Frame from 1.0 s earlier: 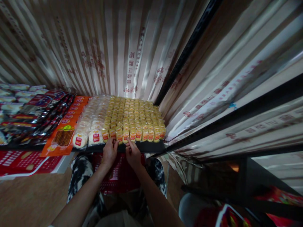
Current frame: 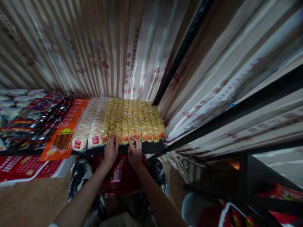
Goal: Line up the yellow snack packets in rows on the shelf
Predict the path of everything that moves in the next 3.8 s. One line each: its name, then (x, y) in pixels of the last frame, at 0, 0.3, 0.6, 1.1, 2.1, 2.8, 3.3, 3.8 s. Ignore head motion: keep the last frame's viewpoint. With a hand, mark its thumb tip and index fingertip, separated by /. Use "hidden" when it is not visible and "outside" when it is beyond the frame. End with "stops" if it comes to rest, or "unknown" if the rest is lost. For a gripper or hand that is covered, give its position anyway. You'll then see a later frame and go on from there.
left hand: (117, 141)/(117, 136) (117, 142)/(115, 135) (117, 144)/(115, 137) (121, 147)/(122, 139) (116, 150)/(119, 141) (115, 154)/(120, 143) (115, 156)/(120, 148) (112, 155)/(117, 149)

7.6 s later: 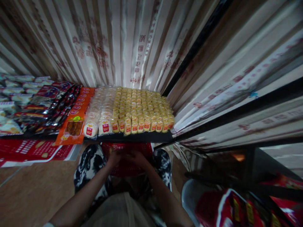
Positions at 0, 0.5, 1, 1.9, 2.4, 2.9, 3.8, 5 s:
yellow snack packet with red label: hidden (128, 150) (127, 147) (121, 135) (120, 132) (122, 129) (115, 127) (116, 126)
left hand: (121, 156)/(124, 153) (126, 153)/(126, 153) (125, 151)/(123, 144) (117, 132)/(121, 124) (119, 132)/(118, 127) (121, 133)/(121, 131) (116, 134)/(116, 126) (120, 132)/(121, 126)
right hand: (126, 157)/(126, 157) (132, 143)/(131, 151) (131, 146)/(129, 149) (124, 141)/(121, 132) (126, 140)/(122, 133) (131, 137)/(127, 129) (120, 136)/(117, 128) (124, 116)/(118, 113)

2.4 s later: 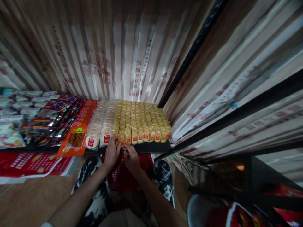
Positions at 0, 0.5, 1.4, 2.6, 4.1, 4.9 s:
yellow snack packet with red label: (120, 143) (123, 140) (116, 138) stops
right hand: (126, 151)/(123, 144) (132, 147)/(128, 140) (121, 147)/(118, 139) (125, 127)/(119, 124) (123, 126)/(121, 123) (122, 126)/(123, 126)

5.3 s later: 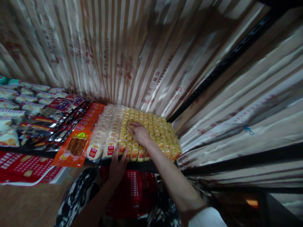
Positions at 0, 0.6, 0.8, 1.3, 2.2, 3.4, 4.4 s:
yellow snack packet with red label: (122, 149) (123, 149) (123, 149) (123, 149) (128, 155) stops
left hand: (126, 157)/(128, 150) (126, 157)/(128, 149) (126, 157)/(129, 149) (126, 157)/(129, 149) (126, 158)/(126, 149) (144, 175)/(151, 167) (143, 170)/(146, 162)
right hand: (129, 131)/(128, 130) (125, 131)/(129, 124) (124, 128)/(128, 122) (124, 123)/(129, 117) (140, 164)/(137, 158) (159, 171)/(153, 164) (142, 151)/(143, 141)

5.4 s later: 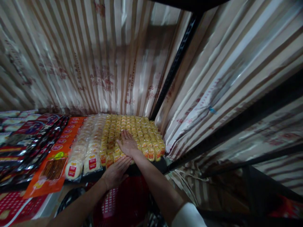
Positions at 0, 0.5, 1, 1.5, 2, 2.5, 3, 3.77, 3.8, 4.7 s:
left hand: (126, 174)/(132, 163) (127, 175)/(132, 163) (127, 176)/(133, 164) (132, 178)/(137, 169) (146, 176)/(149, 162) (145, 173)/(148, 161) (145, 173)/(146, 163) (146, 174)/(145, 160) (146, 174)/(145, 160) (141, 168)/(149, 161)
right hand: (117, 140)/(122, 133) (133, 145)/(130, 141) (142, 169)/(136, 159) (142, 169)/(137, 158) (155, 167)/(153, 157) (145, 159)/(143, 149) (134, 146)/(137, 138) (130, 137)/(134, 130) (130, 137)/(134, 130) (135, 164)/(132, 155)

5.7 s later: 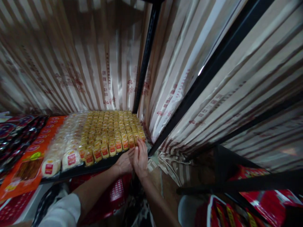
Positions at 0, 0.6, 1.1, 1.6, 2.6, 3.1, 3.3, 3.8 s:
left hand: (138, 164)/(142, 156) (138, 160)/(142, 152) (138, 157)/(141, 152) (138, 158)/(140, 151) (138, 159)/(140, 151) (139, 160)/(141, 152) (139, 159)/(141, 152) (138, 157)/(142, 148)
right hand: (137, 148)/(136, 140) (134, 142)/(134, 135) (127, 135)/(129, 129) (122, 129)/(126, 123) (120, 120)/(126, 116) (119, 119)/(123, 114) (120, 118)/(124, 114) (138, 146)/(143, 140)

